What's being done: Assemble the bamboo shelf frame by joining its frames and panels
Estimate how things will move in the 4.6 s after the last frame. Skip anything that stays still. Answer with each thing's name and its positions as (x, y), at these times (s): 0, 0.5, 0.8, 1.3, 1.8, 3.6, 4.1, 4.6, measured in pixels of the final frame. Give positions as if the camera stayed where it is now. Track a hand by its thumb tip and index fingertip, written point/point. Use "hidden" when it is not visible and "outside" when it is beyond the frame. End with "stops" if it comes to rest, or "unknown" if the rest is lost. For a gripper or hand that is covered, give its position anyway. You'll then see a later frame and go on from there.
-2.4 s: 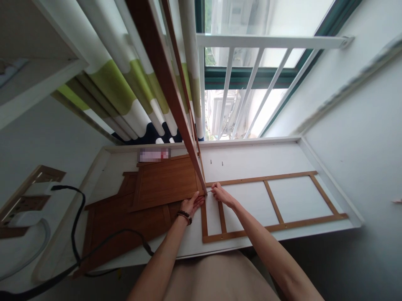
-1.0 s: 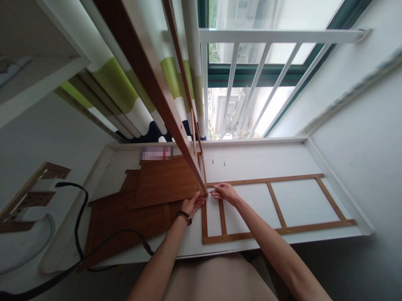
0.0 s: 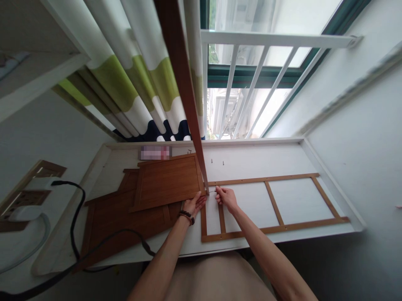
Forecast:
bamboo side frame with attached panel: (188, 164) (189, 165) (187, 166) (186, 167) (184, 164) (200, 165) (218, 159) (283, 152)
left hand: (201, 192)/(202, 194) (201, 192)/(202, 195) (201, 192)/(202, 195) (201, 193)/(202, 195) (200, 191)/(202, 195) (145, 179)/(146, 186) (162, 171)/(164, 178) unknown
right hand: (217, 186)/(215, 192) (216, 190)/(213, 191) (218, 186)/(215, 193) (219, 187)/(217, 190) (222, 183)/(222, 189) (220, 161)/(217, 172) (257, 154)/(255, 159) (345, 143)/(337, 150)

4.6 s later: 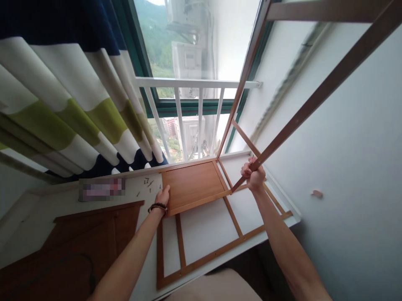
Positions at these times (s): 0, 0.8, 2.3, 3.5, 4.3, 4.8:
bamboo side frame with attached panel: (217, 171) (235, 168) (237, 162) (228, 160) (230, 163) (233, 167)
ladder-like bamboo side frame: (234, 217) (234, 217) (233, 214) (212, 227) (202, 230) (202, 230)
right hand: (253, 158)/(251, 164) (276, 160)/(274, 165) (274, 153)/(273, 157) (268, 152)/(266, 157) (270, 157)/(268, 162) (271, 157)/(270, 160)

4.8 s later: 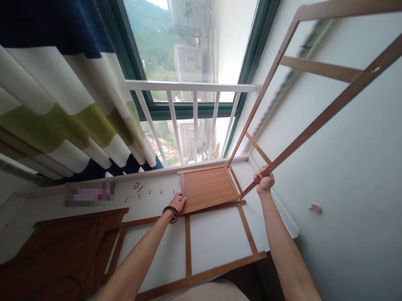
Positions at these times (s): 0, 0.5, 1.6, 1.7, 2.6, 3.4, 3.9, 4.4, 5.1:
bamboo side frame with attached panel: (226, 176) (235, 171) (224, 174) (223, 174) (212, 178) (180, 200) stops
ladder-like bamboo side frame: (188, 244) (188, 244) (188, 244) (188, 244) (188, 244) (187, 254) (184, 265) (179, 271) (189, 267)
right hand: (265, 168)/(263, 171) (274, 168)/(273, 170) (265, 179)/(262, 180) (263, 180)/(260, 180) (229, 208)/(229, 217) (164, 228)/(163, 221) (162, 228)/(165, 227) (162, 225)/(169, 225) (167, 221)/(175, 219)

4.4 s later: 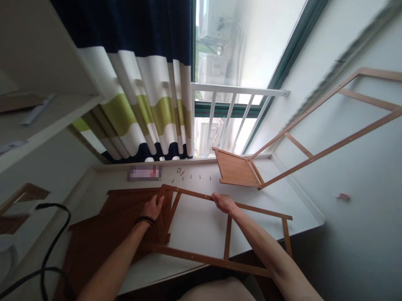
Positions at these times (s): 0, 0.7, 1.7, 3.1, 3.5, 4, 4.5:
ladder-like bamboo side frame: (229, 234) (237, 231) (235, 236) (238, 223) (239, 207) (232, 179) (242, 153)
left hand: (164, 197)/(161, 197) (171, 192)/(167, 198) (166, 193)/(163, 198) (159, 186)/(159, 191) (150, 173)/(151, 178) (172, 175)/(174, 176) (169, 176)/(176, 180)
right hand: (213, 197)/(214, 199) (218, 194)/(220, 195) (216, 194)/(219, 199) (217, 186)/(222, 191) (238, 163)/(238, 170) (268, 145)/(260, 151) (299, 142)/(285, 146)

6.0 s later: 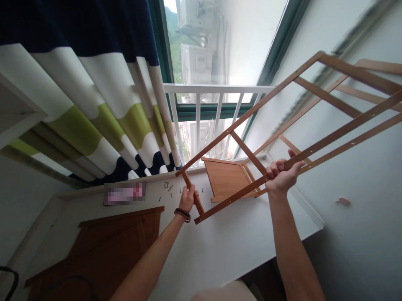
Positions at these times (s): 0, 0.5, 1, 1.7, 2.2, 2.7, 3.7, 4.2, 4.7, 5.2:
ladder-like bamboo side frame: (249, 153) (236, 172) (231, 191) (225, 201) (233, 193) (257, 152) (275, 137) (276, 132) (269, 134) (260, 137)
small metal screw: (202, 191) (202, 191) (202, 191) (202, 191) (202, 191) (202, 191) (203, 191) (203, 191) (176, 201) (177, 203)
right hand: (308, 161)/(287, 152) (283, 186)/(275, 181) (244, 208)/(245, 209) (238, 209)/(230, 207) (267, 217)/(253, 214) (289, 175)/(273, 181) (306, 148)/(298, 154) (310, 146)/(300, 150) (301, 151)/(290, 155) (294, 154)/(280, 160)

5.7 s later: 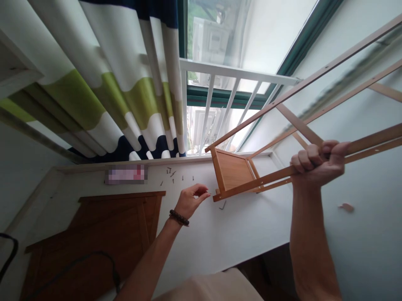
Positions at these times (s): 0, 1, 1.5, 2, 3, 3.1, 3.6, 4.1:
ladder-like bamboo side frame: (300, 125) (285, 127) (288, 128) (285, 126) (280, 126) (280, 126) (286, 126) (290, 127)
right hand: (349, 142)/(328, 153) (327, 145)/(306, 155) (332, 147)/(308, 157) (325, 143)/(302, 154) (313, 132)/(289, 145) (315, 134)/(291, 146) (323, 141)/(297, 152) (328, 145)/(300, 154)

